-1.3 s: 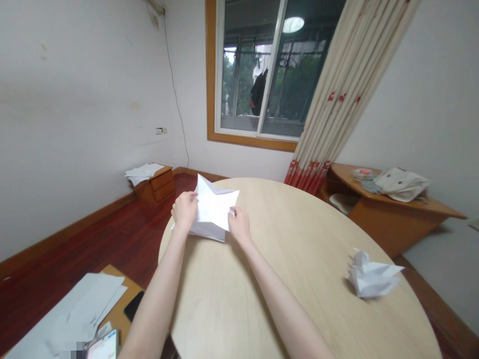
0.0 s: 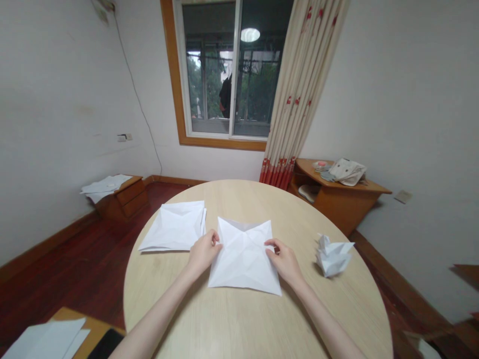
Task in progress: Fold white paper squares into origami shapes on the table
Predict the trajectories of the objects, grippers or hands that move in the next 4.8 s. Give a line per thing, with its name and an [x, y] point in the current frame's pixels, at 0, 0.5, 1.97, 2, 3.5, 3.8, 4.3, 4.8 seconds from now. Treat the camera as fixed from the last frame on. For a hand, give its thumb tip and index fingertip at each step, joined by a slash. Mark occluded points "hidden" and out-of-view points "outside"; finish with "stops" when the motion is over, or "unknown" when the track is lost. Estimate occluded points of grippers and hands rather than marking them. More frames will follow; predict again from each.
creased white paper square: [244, 255] [246, 260] [246, 263] [246, 263] [250, 257] [250, 252] [251, 251] [249, 265]
left hand: [217, 245]/[218, 242] [218, 251]/[219, 251] [237, 309]/[244, 264] [236, 309]/[244, 264] [221, 276]/[233, 257] [224, 264]/[225, 261] [223, 249]/[223, 253] [222, 246]/[226, 242]
right hand: [269, 250]/[264, 245] [272, 256]/[267, 251] [264, 283]/[254, 263] [264, 284]/[254, 263] [280, 297]/[268, 262] [282, 280]/[280, 273] [280, 264]/[286, 271] [279, 257]/[283, 263]

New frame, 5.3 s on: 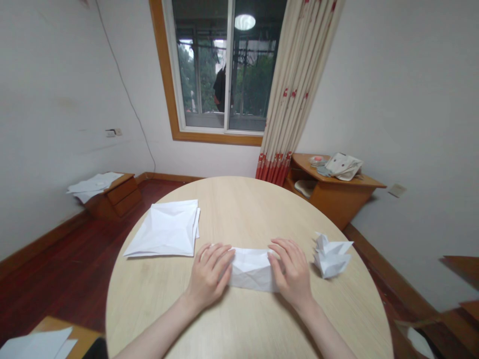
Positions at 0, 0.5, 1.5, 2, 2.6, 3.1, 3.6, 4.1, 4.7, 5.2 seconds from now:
creased white paper square: [249, 269] [241, 267] stops
left hand: [226, 265]/[235, 251] [236, 269]/[237, 248] [239, 277]/[239, 255] [237, 280]/[240, 257] [226, 280]/[236, 260] [212, 281]/[221, 252] [210, 281]/[219, 250] [211, 280]/[220, 247] [235, 279]/[232, 247] [235, 286]/[232, 248]
right hand: [271, 256]/[266, 249] [252, 268]/[243, 256] [243, 274]/[241, 255] [244, 279]/[241, 255] [256, 280]/[248, 258] [266, 283]/[257, 258] [272, 283]/[265, 252] [274, 281]/[267, 244] [251, 267]/[251, 248] [248, 289]/[250, 248]

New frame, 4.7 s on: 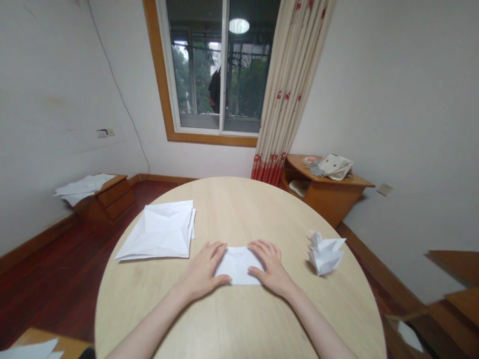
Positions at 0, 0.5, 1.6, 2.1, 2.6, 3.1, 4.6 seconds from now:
creased white paper square: [238, 265] [237, 266] [239, 256] [240, 255] [242, 254] [240, 254] [241, 278]
left hand: [231, 280]/[228, 247] [231, 287]/[228, 248] [231, 269]/[229, 237] [229, 261]/[232, 236] [225, 263]/[230, 240] [211, 249]/[217, 232] [244, 303]/[237, 273]
right hand: [247, 267]/[247, 247] [244, 289]/[246, 248] [244, 269]/[248, 234] [245, 265]/[250, 232] [261, 259]/[252, 244] [272, 255]/[260, 240] [248, 273]/[240, 257]

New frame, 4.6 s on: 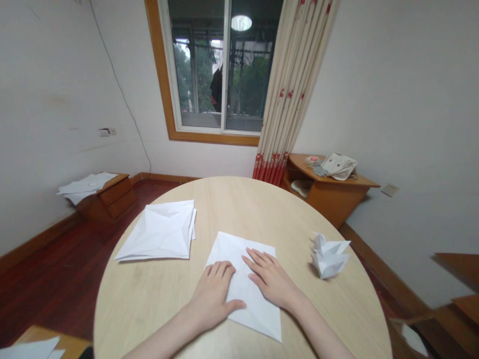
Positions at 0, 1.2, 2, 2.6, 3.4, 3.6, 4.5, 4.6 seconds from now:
creased white paper square: [242, 280] [236, 275] [237, 274] [238, 269] [238, 263] [239, 261] [241, 270] [242, 270]
left hand: [245, 306]/[238, 275] [214, 271]/[229, 266] [225, 326]/[234, 270] [211, 309]/[232, 276] [218, 280]/[219, 286] [218, 273]/[219, 278] [215, 258]/[221, 252] [217, 259]/[224, 252]
right hand: [250, 276]/[241, 258] [250, 293]/[243, 270] [260, 340]/[245, 273] [264, 322]/[247, 277] [264, 286]/[263, 287] unknown

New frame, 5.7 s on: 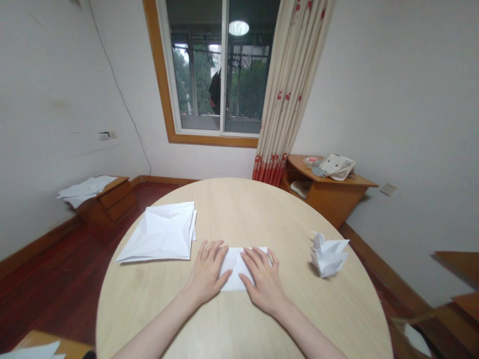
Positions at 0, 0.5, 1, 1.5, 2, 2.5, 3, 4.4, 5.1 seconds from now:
left hand: [229, 268]/[229, 249] [228, 268]/[233, 261] [232, 283]/[236, 261] [230, 282]/[235, 262] [224, 283]/[233, 264] [223, 286]/[226, 260] [210, 286]/[217, 254] [210, 285]/[215, 252] [228, 288]/[226, 246]
right hand: [243, 273]/[239, 255] [241, 281]/[238, 257] [241, 284]/[238, 257] [242, 285]/[239, 258] [249, 283]/[240, 258] [252, 285]/[241, 260] [265, 285]/[250, 258] [268, 286]/[263, 248] [247, 273]/[250, 242]

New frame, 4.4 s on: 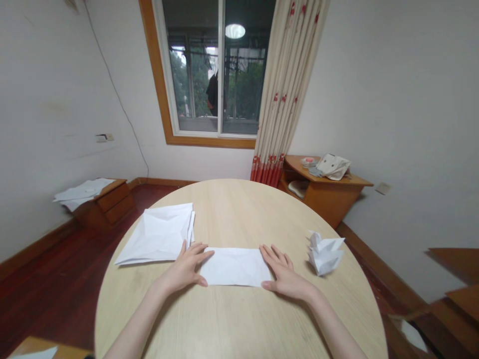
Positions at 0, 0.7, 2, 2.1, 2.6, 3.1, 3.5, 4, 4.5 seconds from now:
creased white paper square: [235, 266] [234, 265] [237, 261] [237, 257] [238, 253] [239, 254] [237, 256] [237, 260] [234, 269]
left hand: [208, 286]/[213, 253] [226, 289]/[224, 247] [228, 280]/[228, 241] [228, 277]/[228, 240] [225, 261]/[228, 237] [217, 262]/[221, 241] [208, 254]/[215, 240] [218, 265]/[227, 254] [218, 290]/[229, 265]
right hand: [266, 285]/[261, 248] [246, 273]/[248, 242] [244, 271]/[251, 237] [244, 268]/[252, 236] [247, 261]/[252, 235] [265, 268]/[256, 247] [276, 270]/[258, 262] [271, 258]/[261, 258] [255, 279]/[248, 270]

